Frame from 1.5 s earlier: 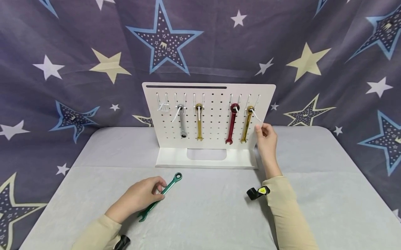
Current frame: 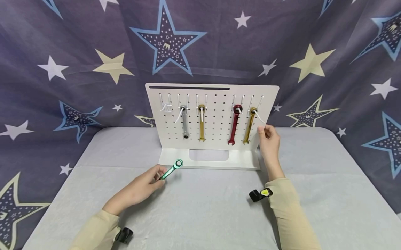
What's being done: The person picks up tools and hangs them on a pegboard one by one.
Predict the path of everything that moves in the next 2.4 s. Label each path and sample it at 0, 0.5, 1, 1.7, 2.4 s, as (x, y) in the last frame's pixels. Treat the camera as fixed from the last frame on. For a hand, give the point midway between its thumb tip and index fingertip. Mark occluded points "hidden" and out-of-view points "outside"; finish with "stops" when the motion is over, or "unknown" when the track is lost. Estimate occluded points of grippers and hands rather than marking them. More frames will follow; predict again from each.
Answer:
green combination wrench: (162, 178) (163, 154) (160, 137) (160, 131) (165, 128)
left hand: (163, 176) (162, 153) (158, 134) (158, 128) (162, 124)

